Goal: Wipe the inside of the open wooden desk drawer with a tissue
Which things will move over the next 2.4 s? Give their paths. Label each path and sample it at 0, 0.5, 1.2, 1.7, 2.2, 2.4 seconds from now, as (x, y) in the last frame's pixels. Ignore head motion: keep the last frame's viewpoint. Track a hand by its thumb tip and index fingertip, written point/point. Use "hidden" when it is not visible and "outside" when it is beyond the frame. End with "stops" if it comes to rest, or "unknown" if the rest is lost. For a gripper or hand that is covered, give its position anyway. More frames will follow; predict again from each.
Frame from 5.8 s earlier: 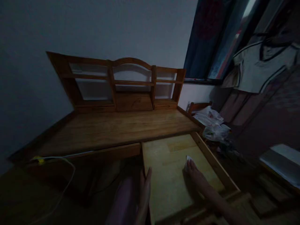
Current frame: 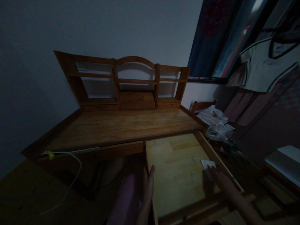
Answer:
white tissue: (208, 165) (200, 166) (187, 168) (176, 169) (164, 171) (160, 173)

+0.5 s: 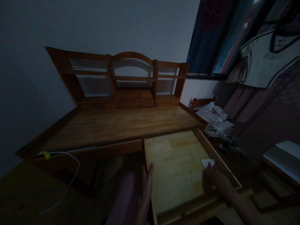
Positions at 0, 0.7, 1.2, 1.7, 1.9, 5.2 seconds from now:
white tissue: (199, 163) (186, 165) (175, 166) (163, 169) (159, 171) (218, 183)

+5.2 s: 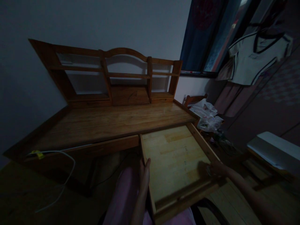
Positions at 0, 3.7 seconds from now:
right hand: (205, 166)/(207, 164) (160, 206)/(153, 208)

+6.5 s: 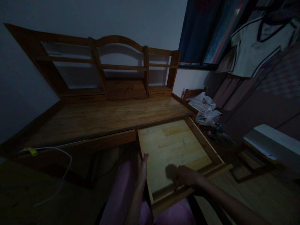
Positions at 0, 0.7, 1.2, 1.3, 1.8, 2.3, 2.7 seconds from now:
white tissue: hidden (159, 154) (150, 177) (152, 182) (156, 191) (157, 194) (157, 196)

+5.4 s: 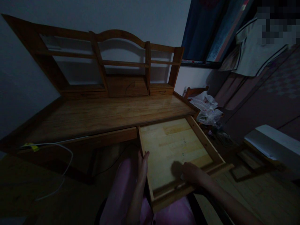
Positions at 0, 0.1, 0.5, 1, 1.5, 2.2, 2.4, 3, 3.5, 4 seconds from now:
white tissue: (182, 177) (177, 179) (156, 186) (172, 180) (211, 161) (195, 169) (184, 175) (170, 182) (158, 186) (157, 195)
right hand: (184, 176)/(181, 174) (180, 179)/(174, 175) (160, 194)/(152, 198) (181, 181)/(175, 185) (217, 160)/(215, 161) (202, 173)/(193, 170) (191, 179)/(182, 177) (179, 188)/(169, 187) (167, 188)/(154, 186) (167, 196)/(157, 204)

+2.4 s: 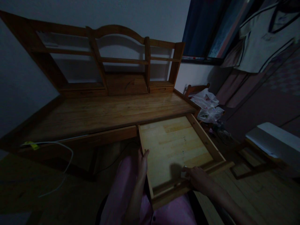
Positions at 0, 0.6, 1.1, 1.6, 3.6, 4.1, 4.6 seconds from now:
white tissue: (184, 173) (169, 180) (158, 184) (157, 193) hidden (216, 132) hidden
right hand: (191, 177)/(182, 175) (179, 186)/(168, 185) (166, 186)/(154, 184) (166, 193)/(156, 201) unknown

